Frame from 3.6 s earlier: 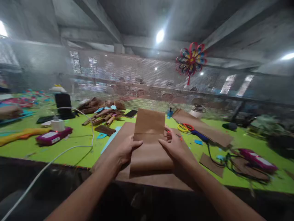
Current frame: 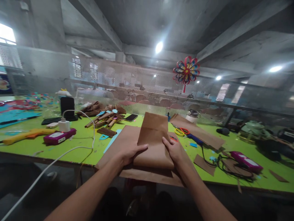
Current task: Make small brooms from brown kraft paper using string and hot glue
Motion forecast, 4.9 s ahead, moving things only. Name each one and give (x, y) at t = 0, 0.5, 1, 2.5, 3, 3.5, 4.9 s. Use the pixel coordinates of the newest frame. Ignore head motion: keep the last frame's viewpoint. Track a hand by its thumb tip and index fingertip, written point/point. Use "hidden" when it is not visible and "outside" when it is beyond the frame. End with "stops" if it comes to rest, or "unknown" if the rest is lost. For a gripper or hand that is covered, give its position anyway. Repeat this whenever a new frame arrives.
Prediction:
small brown kraft paper sheet: (153, 143) (154, 143) (151, 145) (148, 146) (148, 144) (150, 147) (150, 152)
left hand: (149, 146)/(153, 143) (148, 144)/(151, 143) (145, 140)/(148, 140) (144, 140)/(145, 139) (142, 136)/(146, 137) (147, 142)/(147, 141) (143, 138)/(144, 134)
right hand: (163, 138)/(161, 140) (165, 139)/(159, 136) (160, 141)/(160, 150) (157, 150)/(154, 148) (156, 152)/(153, 146) (161, 142)/(158, 145) (161, 141)/(161, 152)

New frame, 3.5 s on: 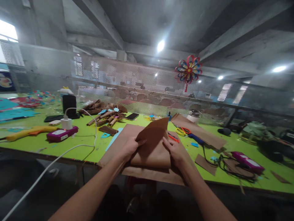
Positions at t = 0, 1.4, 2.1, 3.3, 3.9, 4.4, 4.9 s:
small brown kraft paper sheet: (152, 146) (151, 150) (154, 150) (153, 152) (154, 151) (153, 149) (156, 152)
left hand: (148, 141)/(148, 139) (145, 137)/(145, 133) (148, 145)/(150, 138) (147, 139)/(149, 139) (148, 140)/(150, 141) stops
right hand: (163, 141)/(159, 144) (162, 140)/(163, 151) (165, 130)/(171, 139) (162, 134)/(166, 140) (163, 135)/(165, 140) (167, 131)/(168, 138) (155, 146)/(150, 145)

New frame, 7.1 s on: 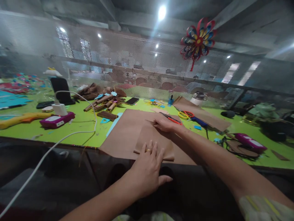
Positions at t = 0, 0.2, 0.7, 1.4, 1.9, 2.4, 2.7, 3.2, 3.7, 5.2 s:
left hand: (172, 180)/(164, 150) (171, 182)/(164, 154) (163, 177)/(160, 152) (139, 176)/(144, 152) (148, 155)/(149, 153) (147, 167)/(152, 153) (151, 167)/(154, 153) (146, 167)/(143, 151) (143, 166)/(139, 149) (160, 124)/(155, 123)
right hand: (154, 127)/(155, 129) (155, 125)/(155, 125) (163, 167)/(155, 153) (169, 174)/(165, 157) (157, 162)/(153, 150) (154, 171)/(153, 152) (153, 171)/(152, 151) (173, 172)/(168, 156) (177, 174)/(174, 156) (172, 120)/(175, 123)

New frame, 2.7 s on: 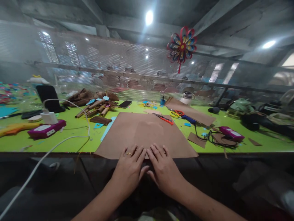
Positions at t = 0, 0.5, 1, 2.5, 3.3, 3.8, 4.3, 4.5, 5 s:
red and black utility knife: (165, 119) (165, 119) (165, 119) (163, 118) (170, 132) (179, 145) (179, 148) stops
left hand: (146, 165)/(148, 152) (141, 166)/(138, 151) (138, 165)/(134, 150) (153, 125)/(148, 124) (149, 118)/(146, 120) (150, 123)/(148, 122) (159, 134)/(160, 134) (159, 138)/(160, 133) (158, 138)/(161, 133)
right hand: (148, 169)/(146, 151) (166, 168)/(161, 153) (170, 169)/(166, 152) (164, 120)/(167, 123) (169, 133)/(167, 132) (182, 149)/(177, 148) (185, 151)/(178, 148) (184, 151)/(178, 148) (185, 152)/(176, 148)

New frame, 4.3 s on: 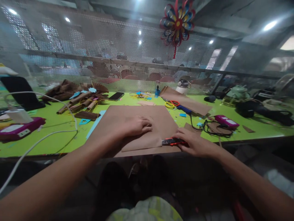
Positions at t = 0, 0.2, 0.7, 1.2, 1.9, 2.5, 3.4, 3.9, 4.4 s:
red and black utility knife: (173, 142) (173, 143) (173, 144) (173, 144) (173, 147) (173, 147) (164, 148) (158, 149) (152, 151)
right hand: (179, 145)/(172, 142) (177, 146)/(171, 143) (179, 146)/(169, 142) (182, 147)/(172, 143) (183, 149)/(173, 145) (183, 151)/(173, 146) (172, 150)/(164, 147) (168, 151)/(161, 149) (163, 153)/(156, 150)

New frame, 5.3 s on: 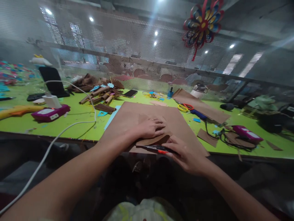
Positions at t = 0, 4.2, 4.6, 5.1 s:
small brown kraft paper sheet: (152, 131) (159, 122) (157, 121) (156, 120)
left hand: (164, 132)/(167, 128) (143, 106)/(147, 104) (143, 104)/(149, 106) (152, 112)/(154, 108)
right hand: (169, 154)/(161, 149) (165, 108)/(165, 112) (165, 107)/(167, 115) (164, 107)/(165, 107)

